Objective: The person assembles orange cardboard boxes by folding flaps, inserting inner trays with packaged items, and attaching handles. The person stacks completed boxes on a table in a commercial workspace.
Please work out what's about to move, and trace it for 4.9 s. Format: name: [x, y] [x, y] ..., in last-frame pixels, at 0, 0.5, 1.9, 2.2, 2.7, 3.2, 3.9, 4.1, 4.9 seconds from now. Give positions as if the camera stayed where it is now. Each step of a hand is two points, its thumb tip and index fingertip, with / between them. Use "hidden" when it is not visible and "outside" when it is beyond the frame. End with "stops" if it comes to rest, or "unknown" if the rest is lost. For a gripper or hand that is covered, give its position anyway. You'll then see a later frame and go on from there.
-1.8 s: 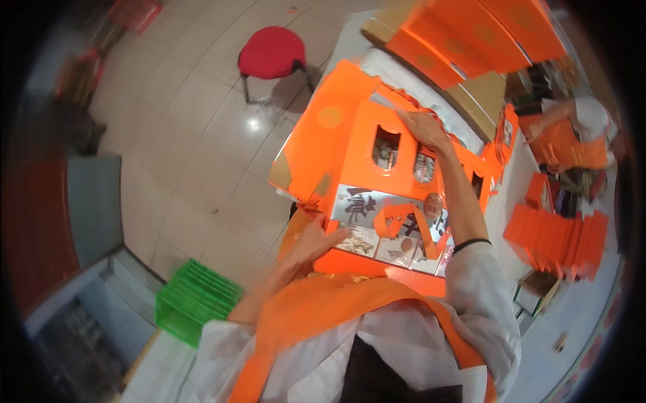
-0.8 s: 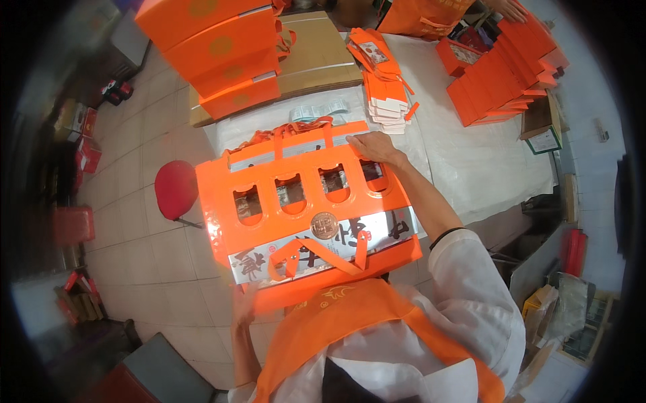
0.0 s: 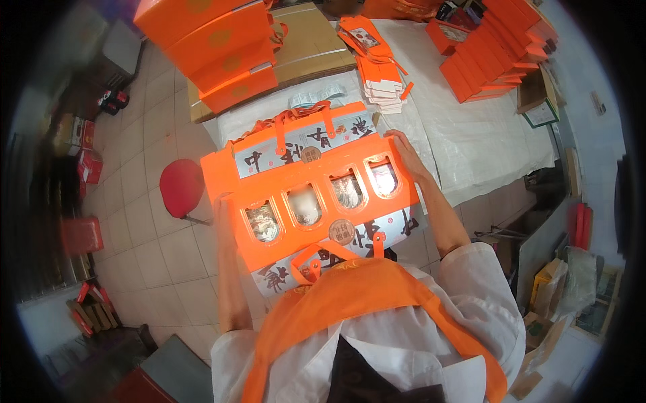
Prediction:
orange windowed gift box with handles: [323, 212] [331, 205] [340, 218] [354, 185] [449, 182] [379, 281] [314, 276] [298, 287] [149, 222]
left hand: [225, 199]/[230, 191] [224, 245]/[231, 227] [388, 241]/[376, 225] [224, 158]/[233, 149] [383, 201]/[420, 210] [328, 262]/[359, 255] [265, 278]/[285, 260] [255, 282]/[275, 260] [66, 278]/[89, 226]
right hand: [396, 138]/[385, 137] [430, 171]/[405, 178] [428, 148]/[377, 153] [466, 75]/[453, 98] unknown

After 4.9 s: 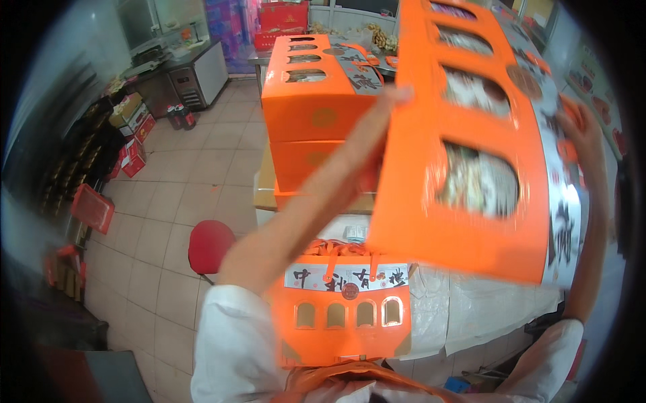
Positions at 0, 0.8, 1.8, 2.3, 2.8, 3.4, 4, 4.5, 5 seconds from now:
orange windowed gift box with handles: [479, 141] [351, 67] hidden hidden hidden [374, 67] stops
orange windowed gift box with handles: [341, 310] [341, 310] [341, 299] [380, 301] [395, 296] [453, 270] [457, 269] [453, 249] [435, 253]
left hand: [403, 93]/[409, 114] [271, 54]/[282, 56] [271, 318]/[264, 317] [256, 296]/[255, 284] [265, 304]/[275, 291] [280, 294]/[285, 273] [298, 294]/[288, 277] [314, 277]/[290, 255] [396, 276]/[381, 270]
right hand: [557, 112]/[563, 98] [400, 30]/[394, 31] [413, 308]/[415, 304] [433, 281]/[429, 279] [439, 294]/[434, 286] [476, 267]/[468, 257] [471, 231]/[485, 221] [473, 247]/[484, 222] [454, 260]/[450, 234]

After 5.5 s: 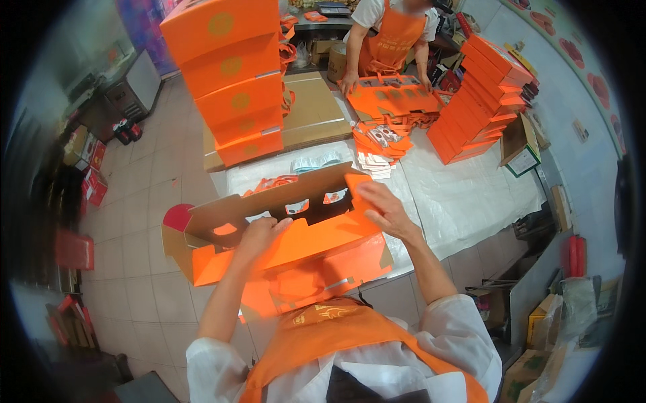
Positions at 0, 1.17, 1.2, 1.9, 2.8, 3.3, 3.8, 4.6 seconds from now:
orange windowed gift box with handles: [283, 234] [283, 236] [283, 236] [277, 238] [287, 239] [268, 176] [311, 226] [315, 245]
left hand: [290, 222]/[271, 237] [217, 254]/[189, 221] [217, 253]/[189, 220] [244, 256]/[230, 226] [233, 245]/[225, 215] [153, 250]/[148, 227] [254, 285]/[247, 278] [316, 282]/[309, 265]
right hand: [365, 211]/[359, 193] [355, 218]/[350, 212] [356, 218]/[350, 212] [388, 195]/[377, 184] [354, 207]/[345, 173] [439, 156]/[424, 139] [375, 237]/[383, 222] [358, 298]/[357, 294]

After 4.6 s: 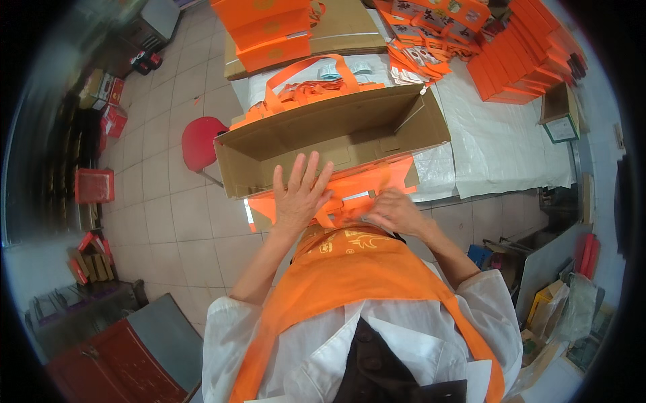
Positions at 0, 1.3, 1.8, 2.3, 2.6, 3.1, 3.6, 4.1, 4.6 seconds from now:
left hand: [330, 187]/[323, 163] [327, 181]/[321, 180] [329, 185]/[324, 178] [326, 128]/[329, 107] [328, 124]/[327, 110] [326, 121]/[330, 111] [328, 121]/[331, 112] stops
right hand: [374, 214]/[375, 209] [437, 193]/[438, 189] [350, 178]/[353, 173] [344, 176]/[349, 168] [342, 177]/[349, 167] [342, 173]/[347, 161] [428, 106]/[416, 103] [421, 113]/[425, 109] [414, 110]/[421, 105]

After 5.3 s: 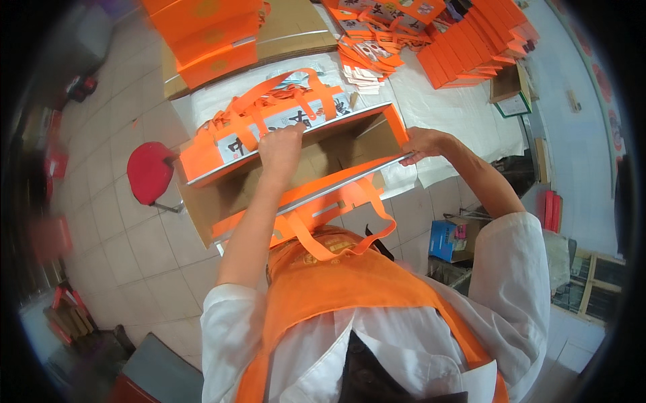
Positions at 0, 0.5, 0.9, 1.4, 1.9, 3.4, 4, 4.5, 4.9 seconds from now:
orange windowed gift box with handles: [301, 173] [300, 172] [294, 170] [290, 166] [298, 170] [303, 164] [313, 165] [313, 161] [291, 165]
left hand: [295, 138]/[295, 133] [297, 137]/[297, 136] [305, 134]/[307, 123] [216, 184]/[201, 168] [198, 184]/[193, 169] [214, 203]/[189, 183] [300, 159]/[301, 127] [279, 148]/[272, 136] [268, 147]/[260, 148]
right hand: [395, 152]/[392, 150] [392, 137]/[389, 108] [310, 131]/[311, 124] [312, 133]/[312, 123] [306, 135]/[310, 126] [301, 138]/[306, 128] [381, 120]/[385, 102] [498, 73]/[506, 66] [505, 7]/[510, 5]

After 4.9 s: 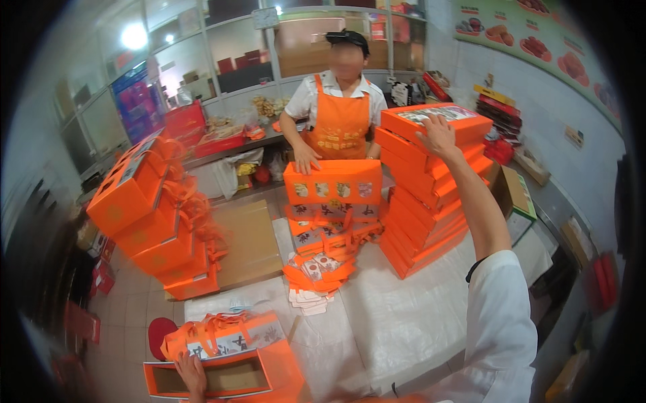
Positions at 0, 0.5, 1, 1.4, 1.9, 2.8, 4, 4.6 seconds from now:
orange windowed gift box with handles: [217, 375] [219, 378] [223, 381] [228, 379] [211, 378] [217, 371] [225, 381] [192, 352]
orange inner tray with picture packets: [436, 121] [446, 129] [453, 135] [445, 299] outside outside [269, 393] hidden
left hand: [196, 360]/[196, 359] [196, 361]/[197, 362] [198, 364]/[192, 357] [195, 365]/[193, 356] [190, 357]/[189, 350] [217, 386]/[218, 377] [233, 399]/[229, 388] [212, 392]/[214, 387]
right hand: [417, 132]/[424, 121] [475, 125]/[472, 126] [483, 149]/[479, 152] [497, 336]/[488, 324] outside outside [231, 401]/[241, 392] [215, 392]/[201, 375]

